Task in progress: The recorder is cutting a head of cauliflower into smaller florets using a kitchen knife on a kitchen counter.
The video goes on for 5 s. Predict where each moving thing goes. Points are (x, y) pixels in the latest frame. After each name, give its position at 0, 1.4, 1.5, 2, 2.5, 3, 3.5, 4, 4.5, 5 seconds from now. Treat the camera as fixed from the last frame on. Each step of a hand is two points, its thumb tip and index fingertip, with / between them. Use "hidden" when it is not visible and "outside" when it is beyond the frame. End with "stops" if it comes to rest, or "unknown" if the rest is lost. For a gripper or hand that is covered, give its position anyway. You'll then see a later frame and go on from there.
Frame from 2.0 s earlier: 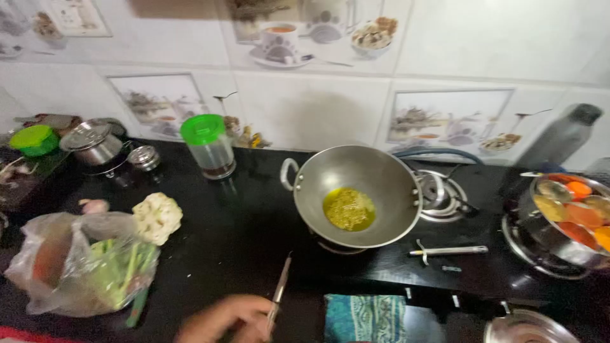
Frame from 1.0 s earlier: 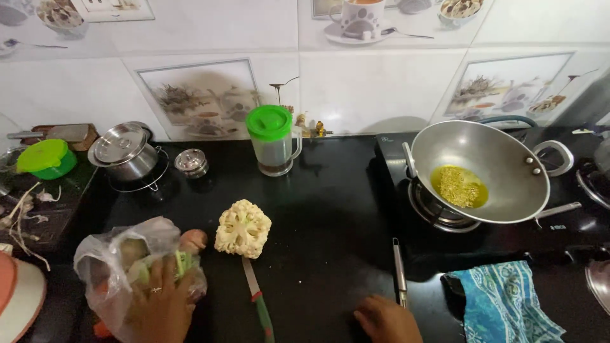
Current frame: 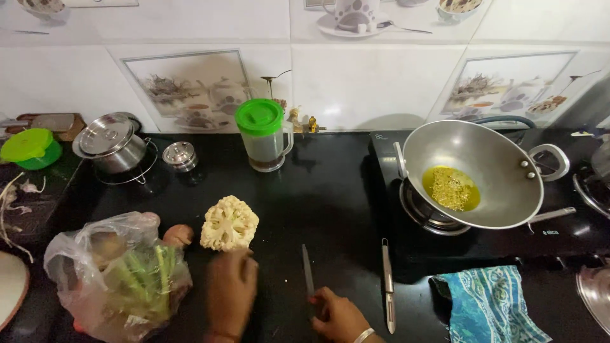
cauliflower head: (229, 225) (297, 202) (297, 202) (291, 219) (294, 237) (300, 240) (297, 242) (296, 229) (294, 220) (295, 218)
knife with red and green handle: (311, 291) (361, 265) (361, 265) (353, 255) (321, 233) (305, 229) (303, 230) hidden hidden hidden
left hand: (257, 267)/(252, 257) (281, 195)/(282, 185) (282, 196)/(284, 185) (282, 214)/(275, 204) (291, 236)/(269, 230) (299, 245)/(276, 221) (293, 238)/(270, 226) (294, 213)/(285, 203) (286, 210)/(279, 203) (287, 213)/(280, 204)
right hand: (310, 321)/(313, 303) (367, 281)/(361, 275) (367, 281)/(361, 275) (359, 275)/(358, 269) (338, 246)/(336, 238) (321, 228)/(334, 228) (316, 242)/(324, 249) (318, 233)/(324, 228) (302, 236)/(307, 238) (301, 248)/(305, 246)

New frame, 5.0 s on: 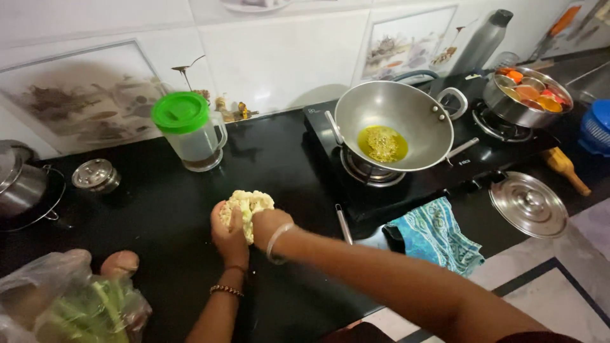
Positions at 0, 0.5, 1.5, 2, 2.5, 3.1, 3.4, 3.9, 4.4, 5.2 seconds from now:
cauliflower head: (247, 212) (240, 214) (244, 214) (223, 217) (211, 213) stops
knife with red and green handle: hidden hidden hidden (258, 233) (297, 210) (293, 228) (287, 227) (300, 232) (289, 215) (283, 226)
cut cauliflower chunk: hidden hidden hidden (267, 208) (278, 218) (282, 217) (286, 213) (285, 216) (273, 230) (274, 230)
left hand: (237, 209)/(227, 202) (231, 214)/(216, 207) (234, 213)/(219, 203) (211, 213)/(206, 206) (262, 212)/(255, 209) (273, 229)/(276, 215) (275, 231)/(276, 216) (275, 221)/(273, 210) (268, 230)/(269, 221) (270, 238)/(271, 222)
right hand: (261, 239)/(265, 236) (259, 243)/(261, 241) (258, 250)/(259, 246) (266, 248)/(265, 235) (298, 223)/(295, 217) (296, 249)/(301, 239) (287, 251)/(295, 244) (295, 251)/(299, 247) (286, 235)/(295, 213) (277, 242)/(292, 238)

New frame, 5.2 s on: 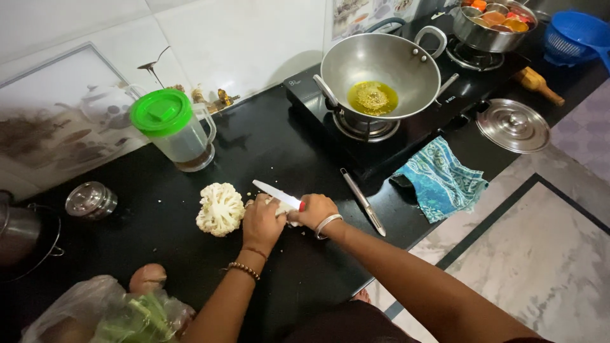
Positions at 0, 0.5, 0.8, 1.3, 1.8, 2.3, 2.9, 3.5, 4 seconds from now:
knife with red and green handle: (291, 201) (292, 201) (296, 191) (289, 188) (280, 188) (296, 185) (304, 180) (294, 187) (290, 194)
cut cauliflower chunk: (282, 208) (272, 200) (272, 206) (262, 214) (267, 220) (268, 213) (259, 219) (262, 205) (257, 203)
large cauliflower floret: hidden (296, 226) (296, 207) (299, 201) (304, 195) stops
small cauliflower floret: hidden hidden hidden hidden hidden hidden (278, 195) (278, 209) (278, 206)
left hand: (281, 215)/(278, 200) (271, 212)/(274, 193) (273, 220)/(261, 186) (274, 234)/(259, 204) (275, 227)/(262, 201) (271, 220)/(265, 204) (259, 212)/(251, 205) (271, 202)/(262, 199) (257, 199)/(252, 199)
right hand: (290, 217)/(302, 210) (286, 220)/(298, 224) (288, 212)/(302, 203) (278, 204)/(283, 198) (267, 206)/(269, 205) (277, 191)/(277, 201) (288, 185)/(289, 192) (274, 195)/(271, 202) (274, 204)/(274, 197)

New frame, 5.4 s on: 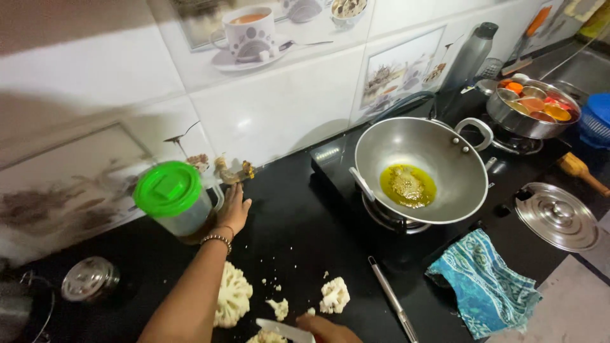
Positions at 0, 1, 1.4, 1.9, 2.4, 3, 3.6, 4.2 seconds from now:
knife with red and green handle: (299, 335) (318, 313) (319, 317) (330, 287) (384, 263) (344, 265) (351, 294) (324, 282)
large cauliflower floret: (335, 295) (335, 295) (335, 295) (335, 295) (335, 295) (328, 288) (306, 294) (297, 308)
small cauliflower floret: (310, 313) (302, 320) (303, 327) (307, 306) (303, 314) stops
left hand: (249, 201)/(238, 185) (216, 234)/(216, 236) (233, 244)/(222, 248) (277, 235)/(266, 222) (303, 277)/(290, 260) (323, 291)/(315, 274) (312, 282)/(300, 266) (276, 282)/(292, 269)
right hand: (308, 333)/(301, 311) (313, 329)/(309, 302) (311, 332)/(306, 309) (316, 306)/(310, 291) (361, 275)/(360, 269) (333, 271)/(333, 260) (338, 282)/(335, 282) (332, 294)/(327, 302)

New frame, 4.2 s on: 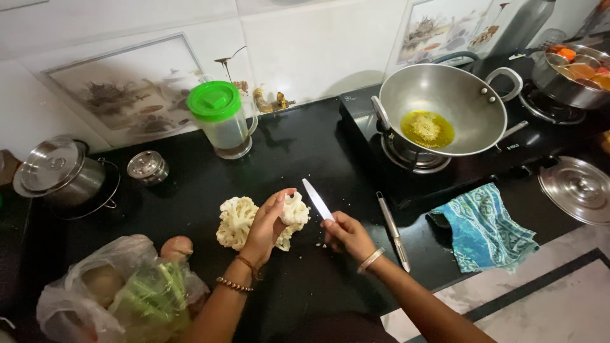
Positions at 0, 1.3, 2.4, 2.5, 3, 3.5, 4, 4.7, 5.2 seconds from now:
knife with red and green handle: (323, 211) (303, 196) (291, 198) (291, 197) (313, 201) (322, 200) (309, 196) stops
large cauliflower floret: (295, 210) (307, 211) (307, 210) (307, 211) (319, 211) (312, 213) hidden hidden hidden
small cauliflower floret: (299, 220) (299, 220) (299, 220) (299, 220) (299, 220) (299, 220) (293, 217) (292, 208) (299, 208)
left hand: (280, 196)/(295, 191) (289, 191)/(314, 194) (300, 192)/(290, 211) (300, 193)/(290, 209) (295, 199)/(280, 210) (286, 197)/(285, 192) (285, 194)/(293, 189) (285, 191)/(300, 194) (292, 188)/(302, 196)
right hand: (329, 221)/(324, 229) (294, 224)/(308, 217) (297, 220)/(309, 223) (298, 221)/(309, 222) (317, 223)/(327, 213) (327, 212)/(328, 207) (298, 212)/(303, 207) (294, 222)/(308, 205) (292, 218)/(309, 203)

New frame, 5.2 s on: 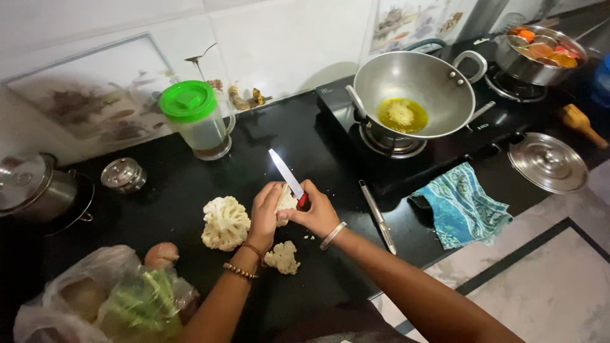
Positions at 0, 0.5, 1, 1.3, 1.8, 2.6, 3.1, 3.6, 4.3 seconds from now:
knife with red and green handle: (297, 189) (299, 190) (282, 188) (278, 192) (272, 198) (286, 189) (296, 187) (315, 196) (319, 196)
small cauliflower floret: (286, 203) (290, 203) (290, 201) (286, 203) (286, 205) (283, 217) (281, 215) (282, 214) (287, 194)
left hand: (278, 185)/(289, 191) (282, 186)/(294, 190) (280, 189)/(294, 188) (276, 187)/(290, 188) (266, 191)/(284, 196) (263, 196)/(274, 207) (280, 219)/(277, 215) (284, 213)/(282, 208) (294, 202)/(290, 182)
right hand: (281, 214)/(296, 197) (281, 220)/(305, 202) (282, 214)/(295, 209) (279, 212)/(288, 210) (276, 211)/(285, 219) (287, 202)/(305, 202) (293, 199)/(304, 191) (315, 206)/(320, 203) (313, 209)/(318, 202)

